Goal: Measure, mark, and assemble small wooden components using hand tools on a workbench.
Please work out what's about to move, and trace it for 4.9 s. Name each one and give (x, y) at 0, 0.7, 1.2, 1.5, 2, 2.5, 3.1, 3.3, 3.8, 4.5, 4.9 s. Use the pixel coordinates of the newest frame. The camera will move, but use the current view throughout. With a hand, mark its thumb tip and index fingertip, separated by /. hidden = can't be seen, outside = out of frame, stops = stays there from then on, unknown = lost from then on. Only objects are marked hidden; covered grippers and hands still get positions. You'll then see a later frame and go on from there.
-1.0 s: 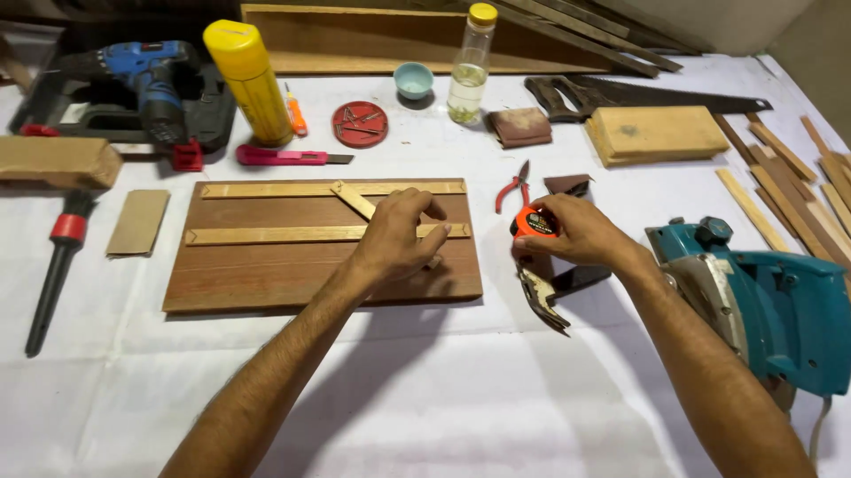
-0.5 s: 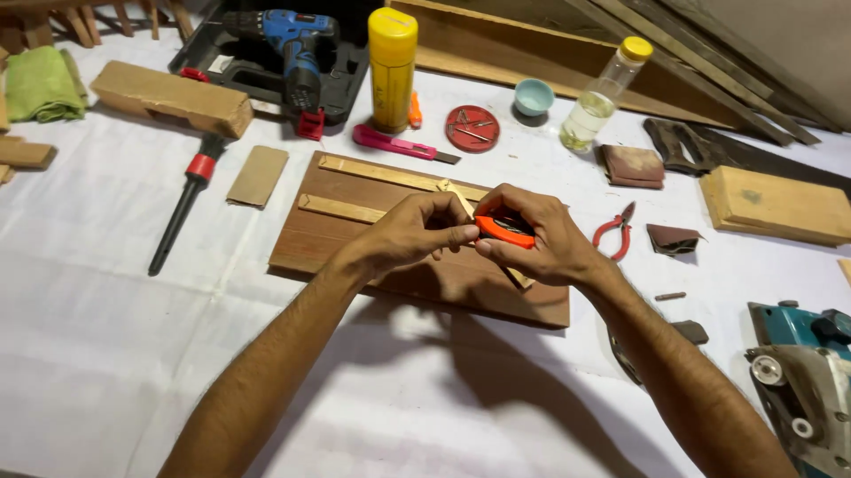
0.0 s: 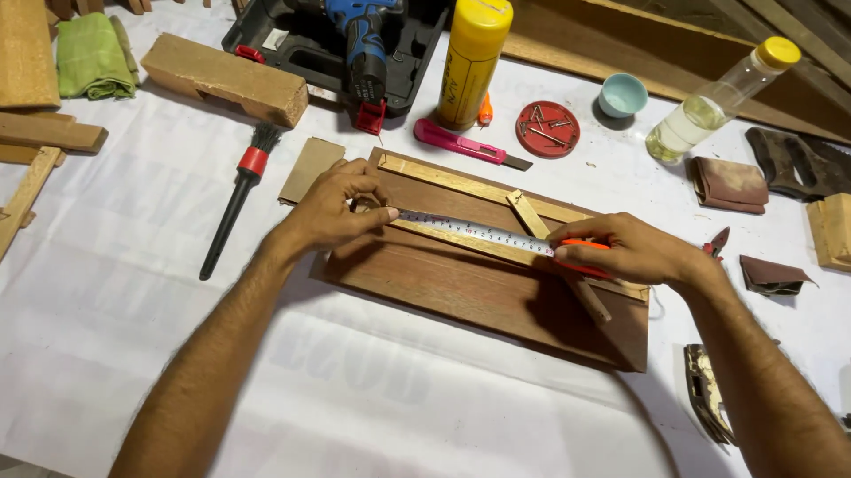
orange tape measure: (582, 256) (583, 264) (580, 259) (579, 259) (580, 249) (701, 296) (696, 298) (694, 298) (737, 312) (721, 312) (721, 312)
left hand: (395, 217)/(382, 213) (392, 215)/(379, 215) (391, 214)/(378, 215) (391, 212)/(379, 214) (486, 219)/(470, 209) (701, 303)/(702, 283) (704, 288)/(714, 269) (716, 281)/(728, 261) (814, 235)/(842, 206) outside outside
right hand: (563, 254)/(552, 244) (562, 260)/(557, 241) (559, 257)/(556, 242) (558, 260)/(555, 246) (569, 273)/(579, 231) (707, 331)/(741, 286) (718, 329)/(743, 285) (727, 330)/(752, 280) outside outside outside

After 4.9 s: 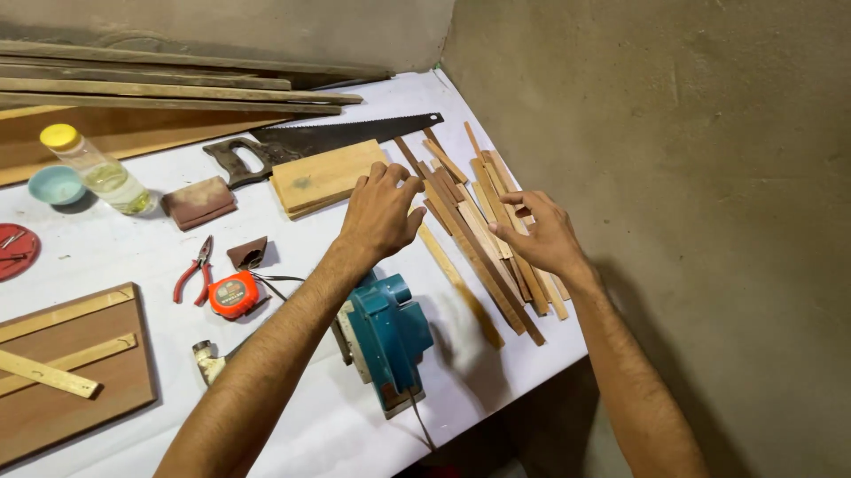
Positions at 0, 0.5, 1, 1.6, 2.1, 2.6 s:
bunch of light wooden strips: (508, 216) (508, 216) (525, 212) (523, 209) (528, 204) (528, 203)
left hand: (421, 210)/(418, 189) (482, 212)/(480, 195) (505, 251)/(503, 222) (511, 248)/(506, 218) stops
right hand: (492, 228)/(504, 200) (553, 221)/(565, 206) (521, 249)/(530, 225) (541, 224)/(542, 200) stops

